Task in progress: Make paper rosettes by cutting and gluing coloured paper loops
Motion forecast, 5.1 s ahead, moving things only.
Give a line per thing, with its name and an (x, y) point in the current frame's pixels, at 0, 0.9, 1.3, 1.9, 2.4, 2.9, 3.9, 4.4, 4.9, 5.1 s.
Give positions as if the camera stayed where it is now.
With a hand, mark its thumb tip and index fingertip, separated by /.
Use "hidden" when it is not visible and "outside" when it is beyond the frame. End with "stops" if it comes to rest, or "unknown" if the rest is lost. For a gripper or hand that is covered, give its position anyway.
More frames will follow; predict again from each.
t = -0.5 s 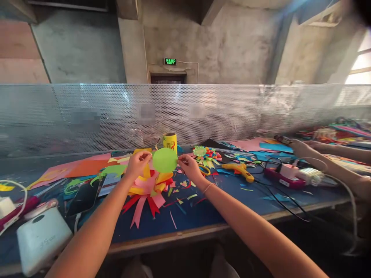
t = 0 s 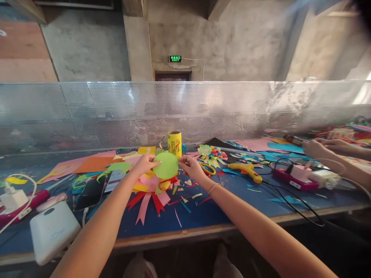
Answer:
light green paper circle: (165, 165) (154, 174) (151, 146) (149, 145) (160, 147) (163, 148) (162, 145) (162, 144) (161, 148) (161, 148)
scissors with red and yellow handles: (205, 168) (199, 170) (196, 163) (182, 163) (181, 166) (181, 165) stops
left hand: (162, 164)/(161, 163) (150, 171)/(150, 169) (149, 150)/(145, 145) (154, 147)/(151, 144) (164, 152)/(163, 149) (166, 154)/(166, 152) (165, 153)/(162, 150) (162, 151)/(161, 150) (168, 155)/(167, 159) (168, 155)/(167, 160)
right hand: (179, 163)/(180, 162) (201, 167)/(203, 166) (197, 165)/(200, 167) (176, 166)/(176, 168) (175, 166)/(175, 170) (177, 165)/(175, 170) stops

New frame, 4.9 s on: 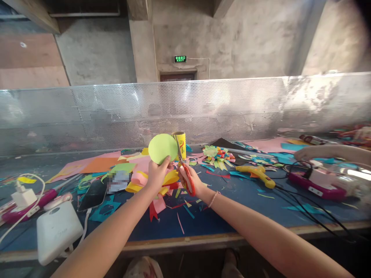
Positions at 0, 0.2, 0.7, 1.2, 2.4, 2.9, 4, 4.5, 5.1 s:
left hand: (170, 156)/(170, 161) (170, 157)/(170, 162) (167, 154)/(166, 153) (166, 154)/(166, 154) (163, 152)/(161, 152) (167, 156)/(167, 157) (170, 157)/(172, 161) unknown

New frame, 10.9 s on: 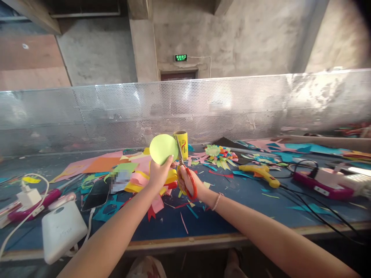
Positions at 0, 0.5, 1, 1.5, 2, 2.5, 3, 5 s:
left hand: (173, 155)/(173, 159) (168, 153)/(169, 159) (167, 153)/(167, 155) (169, 154)/(169, 162) (169, 153)/(167, 153) (167, 153)/(166, 156) (171, 156)/(171, 160) (167, 153)/(165, 153)

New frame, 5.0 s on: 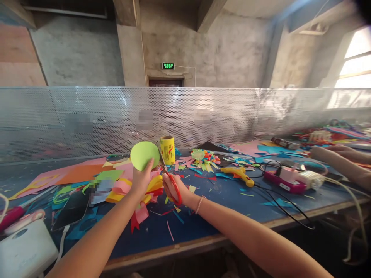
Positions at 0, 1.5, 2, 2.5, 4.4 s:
left hand: (152, 159)/(151, 158) (153, 160)/(155, 165) (153, 159)/(153, 161) (159, 163)/(158, 164) (154, 160)/(153, 161)

